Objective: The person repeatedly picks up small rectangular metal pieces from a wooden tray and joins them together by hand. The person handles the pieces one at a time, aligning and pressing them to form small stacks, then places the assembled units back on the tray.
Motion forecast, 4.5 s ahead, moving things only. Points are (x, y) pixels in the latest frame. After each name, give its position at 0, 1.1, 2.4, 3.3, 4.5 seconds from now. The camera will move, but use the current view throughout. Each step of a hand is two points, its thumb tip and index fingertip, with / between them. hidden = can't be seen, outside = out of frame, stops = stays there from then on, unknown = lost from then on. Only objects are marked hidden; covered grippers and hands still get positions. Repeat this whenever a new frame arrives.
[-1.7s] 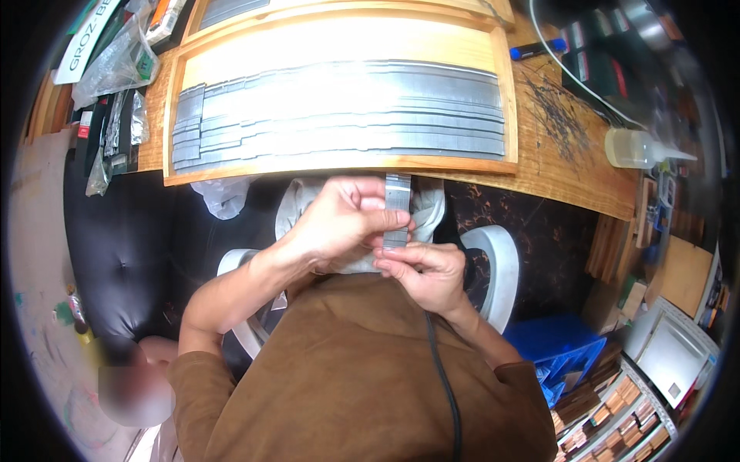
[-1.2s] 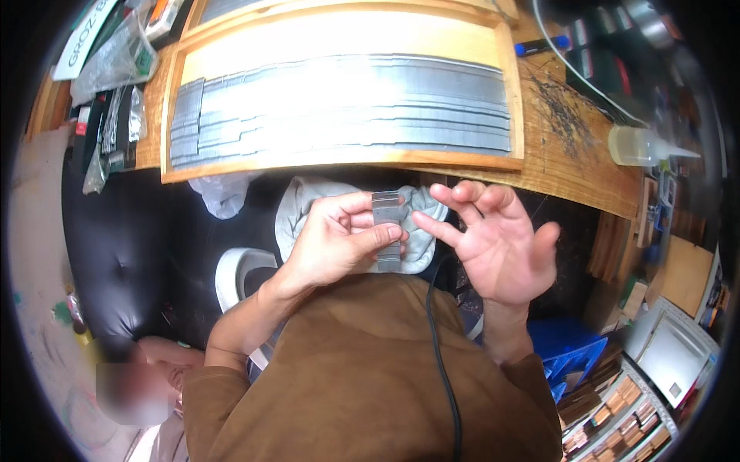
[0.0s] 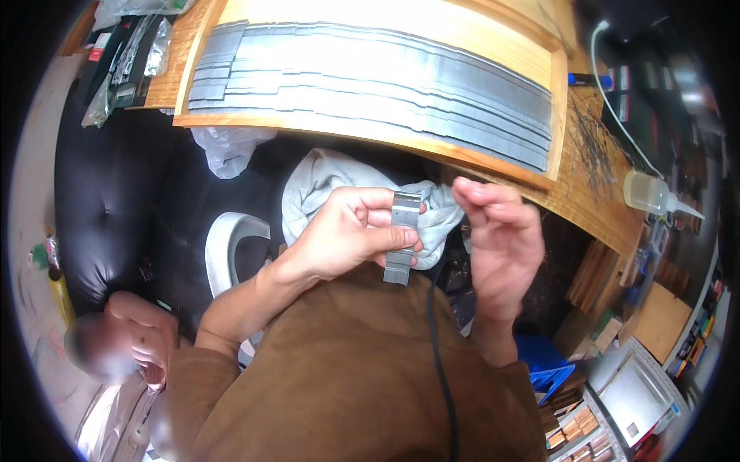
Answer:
stack of thin metal needles: (402, 237) (392, 210) (383, 220) (379, 182) (358, 184)
light grey cloth: (353, 199) (353, 199) (388, 222) (376, 230) (401, 234)
left hand: (418, 235)/(425, 215) (401, 231)/(405, 220) (388, 245)/(394, 232) (384, 177)/(395, 171) (372, 193)/(378, 192)
right hand: (478, 303)/(480, 193) (463, 203)/(467, 195) (413, 197)/(412, 174) (444, 200)/(432, 187) (444, 212)/(445, 180)

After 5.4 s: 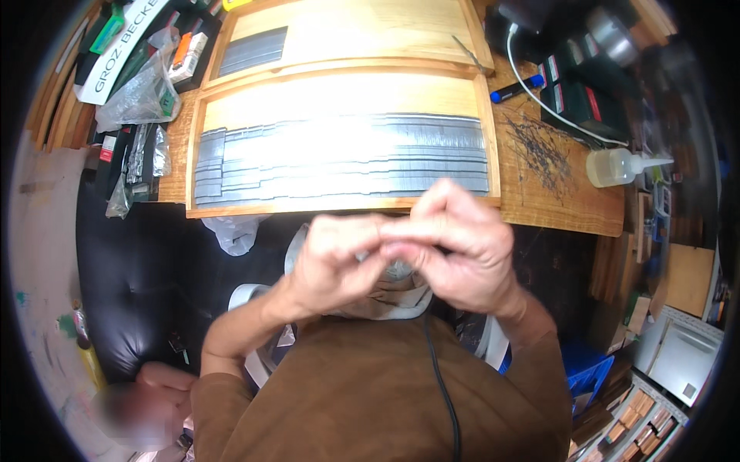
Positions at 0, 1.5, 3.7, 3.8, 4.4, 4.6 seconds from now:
stack of thin metal needles: hidden (389, 263) (363, 82) (364, 83) (357, 78) (354, 78)
left hand: (394, 243)/(408, 227) (387, 270)/(394, 257) (373, 94)/(383, 83) stops
right hand: (388, 251)/(381, 229) (387, 267)/(378, 247) (369, 84)/(371, 76) (369, 85)/(371, 76) (374, 79)/(368, 65) (370, 81)/(364, 66)

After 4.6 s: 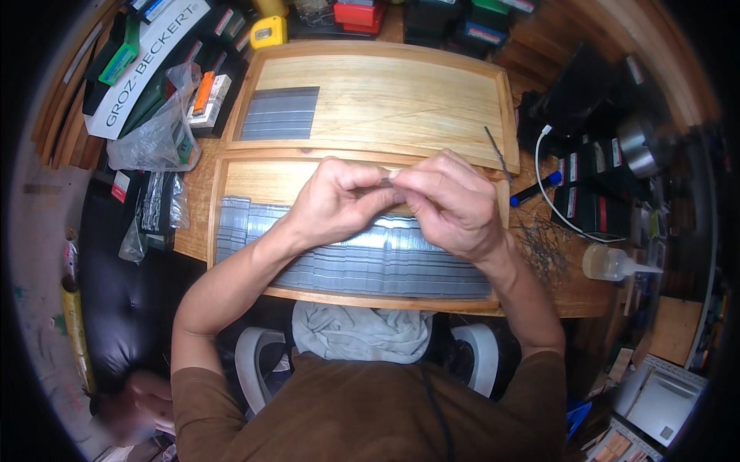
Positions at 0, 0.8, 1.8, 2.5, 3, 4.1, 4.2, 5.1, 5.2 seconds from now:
stack of thin metal needles: (387, 182) (393, 182) (393, 190) (393, 184) (393, 173) (392, 171) (389, 167) (376, 164) (375, 164)
left hand: (402, 198)/(410, 189) (407, 195)/(415, 184) (405, 197)/(409, 195) (405, 192)/(404, 195) (403, 186)/(409, 183) (401, 187)/(408, 178) (403, 181)/(409, 173) (389, 181)/(393, 177) (383, 181)/(388, 178)
right hand: (404, 191)/(402, 180) (404, 188)/(406, 173) (409, 170)/(408, 164) (408, 172)/(409, 164) (409, 172)/(411, 163) (407, 172)/(408, 164) (411, 167)/(413, 161) (405, 167)/(400, 158) (395, 167)/(391, 158)

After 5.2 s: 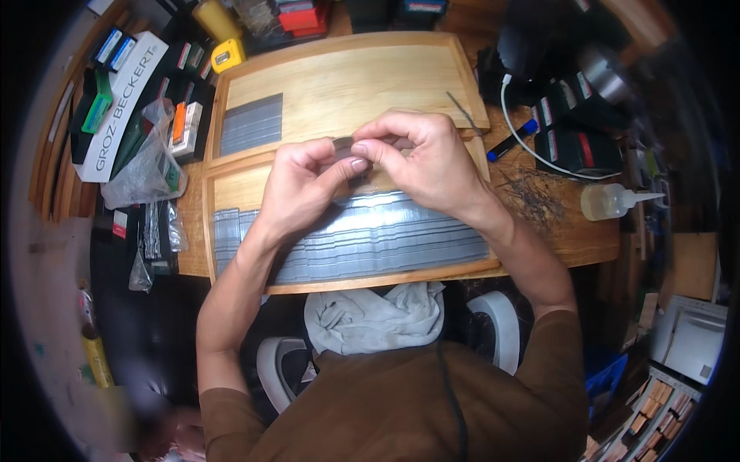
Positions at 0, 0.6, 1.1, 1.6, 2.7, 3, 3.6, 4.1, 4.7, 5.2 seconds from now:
stack of thin metal needles: (345, 149) (357, 150) (359, 159) (369, 159) (363, 163) (378, 192) (397, 313) (370, 327) (364, 324) (360, 323)
left hand: (357, 164)/(361, 160) (368, 162)/(370, 162) (371, 168)/(380, 162) (376, 173)/(380, 168) (370, 180)/(378, 168) (383, 207)/(392, 194) (406, 302)/(414, 303) (377, 332)/(380, 321) (369, 329)/(370, 322) (368, 328)/(370, 317)
right hand: (361, 146)/(357, 139) (357, 157)/(353, 147) (356, 156)/(355, 149) (360, 167)/(355, 157) (355, 170)/(353, 161) (368, 203)/(369, 184) (401, 288)/(394, 291) (368, 335)/(363, 323) (363, 330)/(357, 321) (361, 328)/(359, 319)

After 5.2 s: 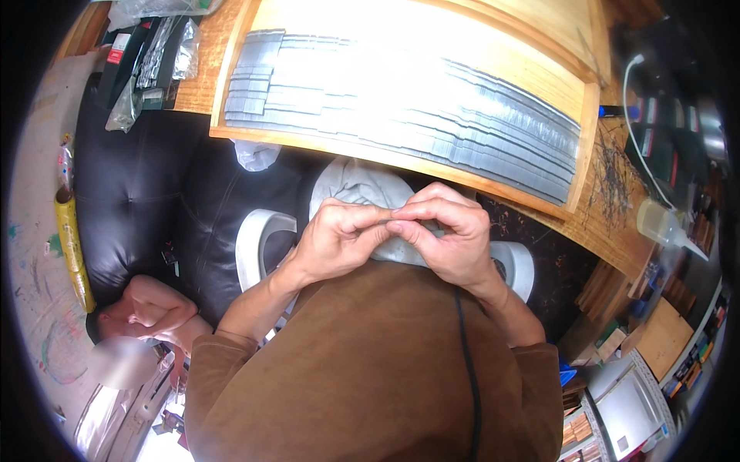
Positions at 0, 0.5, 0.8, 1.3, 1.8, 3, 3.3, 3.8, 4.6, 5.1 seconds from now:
stack of thin metal needles: (391, 221) (391, 221) (391, 224) (409, 224) (470, 200) (434, 223) (432, 207) (404, 224) (498, 46) (480, 24)
left hand: (395, 230)/(402, 217) (396, 232)/(405, 216) (398, 233)/(407, 216) (403, 230)/(413, 215) (482, 204)/(505, 193) (454, 214)/(457, 221) (435, 223)/(437, 226) (399, 230)/(408, 218) (488, 52)/(498, 52) (483, 42)/(480, 47)
right hand: (392, 227)/(395, 214) (395, 226)/(399, 218) (403, 225)/(403, 219) (422, 228)/(427, 219) (605, 206)/(611, 205) (452, 203)/(436, 195) (429, 209)/(426, 189) (396, 235)/(397, 210) (500, 53)/(499, 26) (473, 26)/(476, 14)

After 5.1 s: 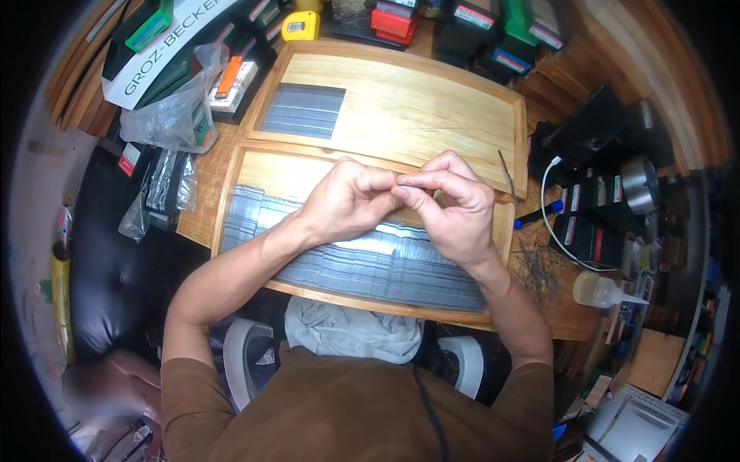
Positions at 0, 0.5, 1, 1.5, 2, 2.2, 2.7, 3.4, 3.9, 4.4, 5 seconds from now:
right hand: (398, 193)/(400, 182) (397, 193)/(400, 180) (402, 191)/(405, 182) (400, 194)/(407, 182) (407, 187)/(407, 182) (405, 187)/(406, 182) (413, 181)/(411, 178) (422, 194)/(416, 187) (400, 196)/(398, 186) (402, 196)/(408, 184) (403, 198)/(401, 181)

